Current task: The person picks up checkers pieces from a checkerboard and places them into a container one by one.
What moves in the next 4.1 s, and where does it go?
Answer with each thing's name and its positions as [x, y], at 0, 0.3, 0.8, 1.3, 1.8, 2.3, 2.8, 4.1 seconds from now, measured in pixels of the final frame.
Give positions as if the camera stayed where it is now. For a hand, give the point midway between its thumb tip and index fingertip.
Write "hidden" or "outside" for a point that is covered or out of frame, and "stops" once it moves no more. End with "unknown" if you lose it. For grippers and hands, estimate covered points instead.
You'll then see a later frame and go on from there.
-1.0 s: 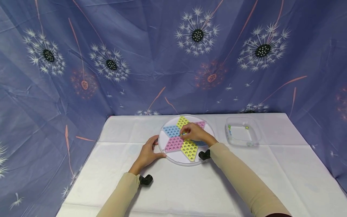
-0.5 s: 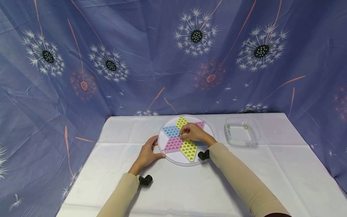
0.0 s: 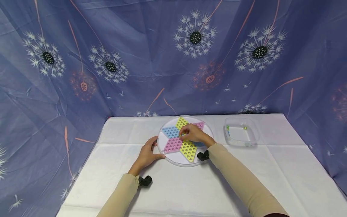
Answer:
small glass checkers marble: [180, 136] [180, 136] [180, 132] [178, 125] [178, 124] [179, 124] [187, 123] [221, 122]
right hand: [182, 138] [182, 138] [182, 134] [182, 127] [182, 125] [183, 125] [190, 124] [224, 122]

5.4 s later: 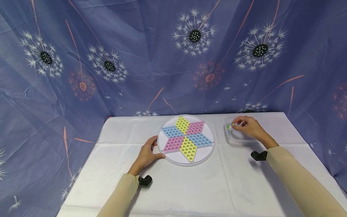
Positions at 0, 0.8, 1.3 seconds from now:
small glass checkers marble: [232, 125] [231, 138] [231, 138]

